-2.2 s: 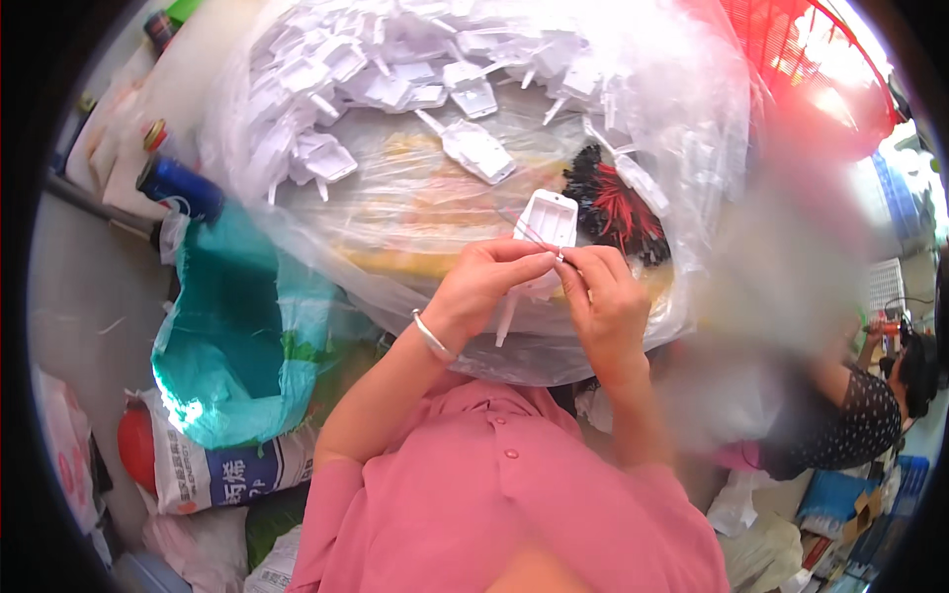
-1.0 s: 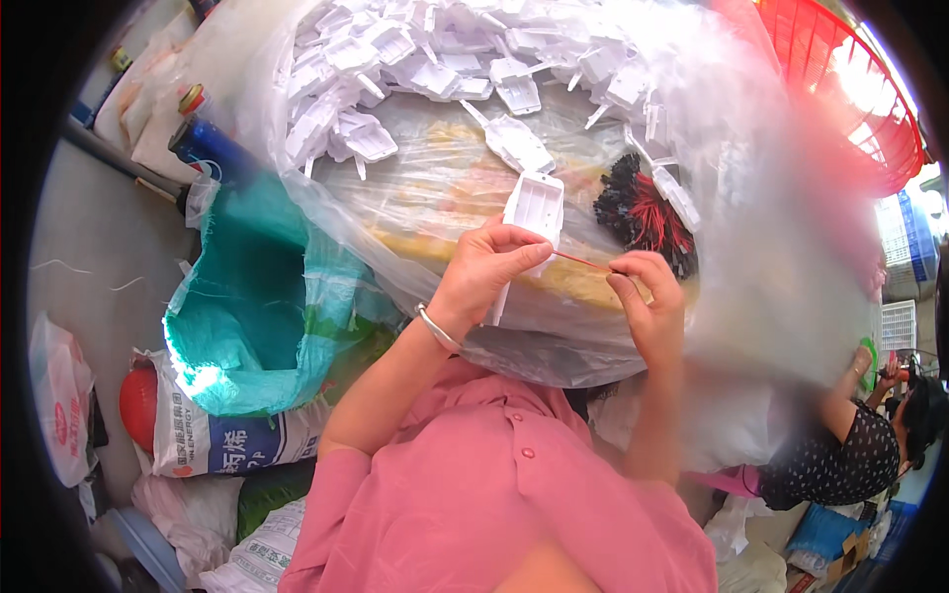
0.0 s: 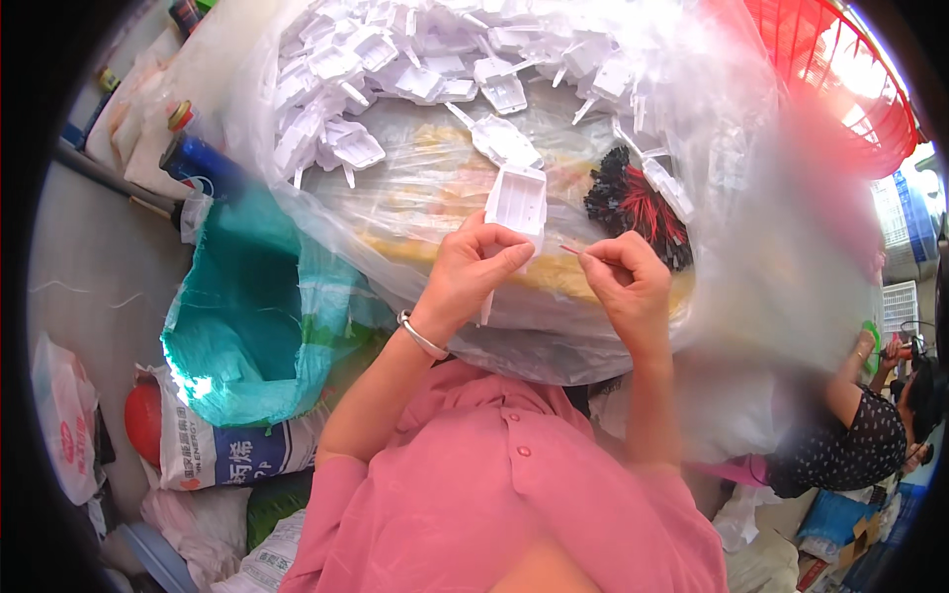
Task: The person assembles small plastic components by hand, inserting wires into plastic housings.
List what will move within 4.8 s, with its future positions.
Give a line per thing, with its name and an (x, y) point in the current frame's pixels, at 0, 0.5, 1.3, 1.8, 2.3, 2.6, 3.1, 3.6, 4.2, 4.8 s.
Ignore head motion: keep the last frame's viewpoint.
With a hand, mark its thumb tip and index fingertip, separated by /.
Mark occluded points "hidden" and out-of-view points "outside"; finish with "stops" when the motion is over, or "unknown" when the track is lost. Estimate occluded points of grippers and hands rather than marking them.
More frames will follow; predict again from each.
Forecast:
white plastic housing with antenna: (515, 215) (517, 214) (520, 213) (522, 214) (524, 217) (529, 218) (554, 242) (525, 254) (524, 249) (545, 268)
thin red and black wire lead: (578, 254) (561, 233) (546, 222) (544, 224) (546, 226) (547, 227) (542, 222) (542, 217) (547, 230) (532, 235)
left hand: (526, 252)/(527, 250) (517, 243)/(492, 193) (527, 252)/(506, 204) (528, 251)/(506, 205) (530, 252)/(510, 208) (534, 257)/(515, 211) (524, 222)/(525, 207) (534, 211)/(534, 211) (527, 240)/(536, 226) (527, 247)/(531, 234)
right hand: (586, 260)/(589, 254) (568, 241)/(574, 238) (555, 233)/(560, 230) (552, 236)/(557, 234) (551, 238)/(556, 234) (551, 236)/(558, 234) (552, 241)/(554, 215) (546, 243)/(557, 211) (540, 238)/(539, 232) (541, 227)/(542, 219)

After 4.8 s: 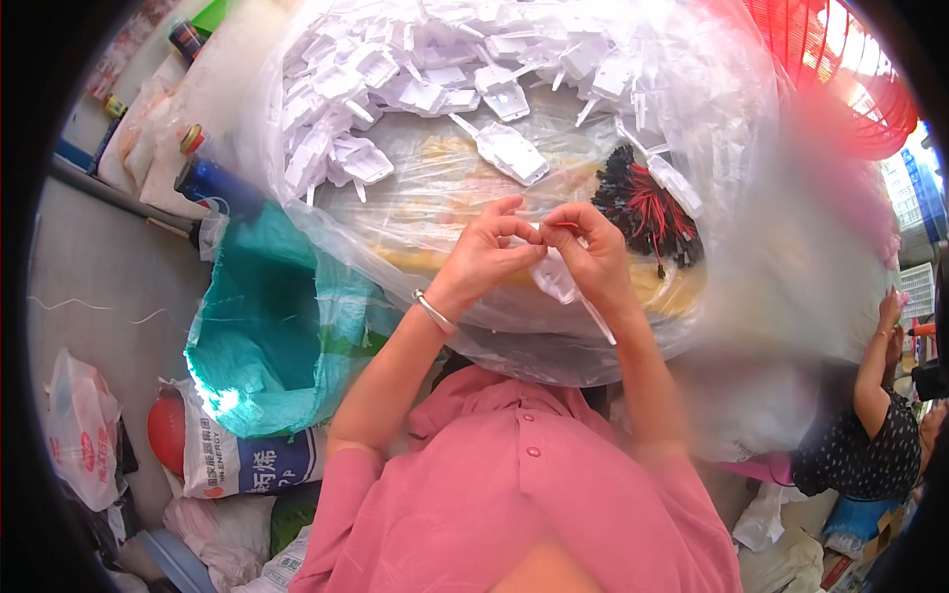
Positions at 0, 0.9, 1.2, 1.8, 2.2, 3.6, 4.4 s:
white plastic housing with antenna: (555, 271) (534, 273) (530, 272) (535, 269) (532, 269) (510, 247) (528, 270)
left hand: (536, 251)/(540, 238) (526, 248)/(533, 244) (526, 244)/(526, 243) (525, 244)/(530, 237) (521, 244)/(525, 235) (517, 238)/(518, 230) (524, 232)/(535, 222)

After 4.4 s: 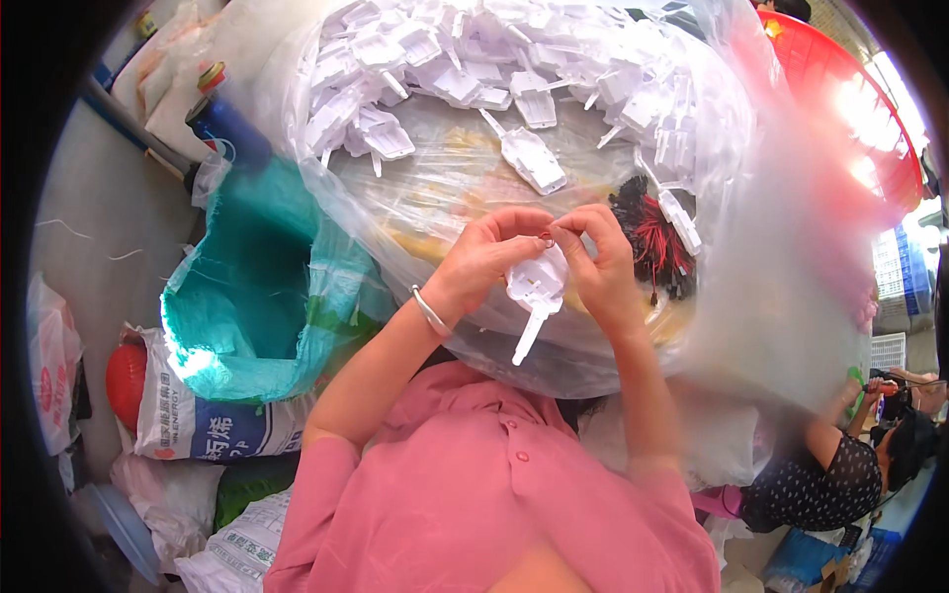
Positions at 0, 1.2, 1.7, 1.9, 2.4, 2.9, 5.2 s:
white plastic housing with antenna: (537, 276) (234, 285) hidden hidden hidden hidden hidden
white plastic housing with antenna: (534, 160) (524, 153) (471, 308) (510, 307) (520, 252) (575, 272) (561, 229)
thin red and black wire lead: hidden (659, 289) (659, 289) (659, 289) (651, 291) (578, 279) (581, 249)
left hand: (540, 238)/(551, 231) (216, 272)/(209, 261) (438, 226)/(485, 249) (494, 273)/(532, 289) (509, 253)/(518, 208) (582, 284)/(586, 286) (557, 267)/(548, 211)
right hand: (556, 234)/(561, 227) (525, 180)/(545, 153) (525, 329)/(510, 317) (561, 336)/(549, 324) (651, 307)/(658, 309) (593, 314)/(599, 306) (586, 261)/(591, 260)

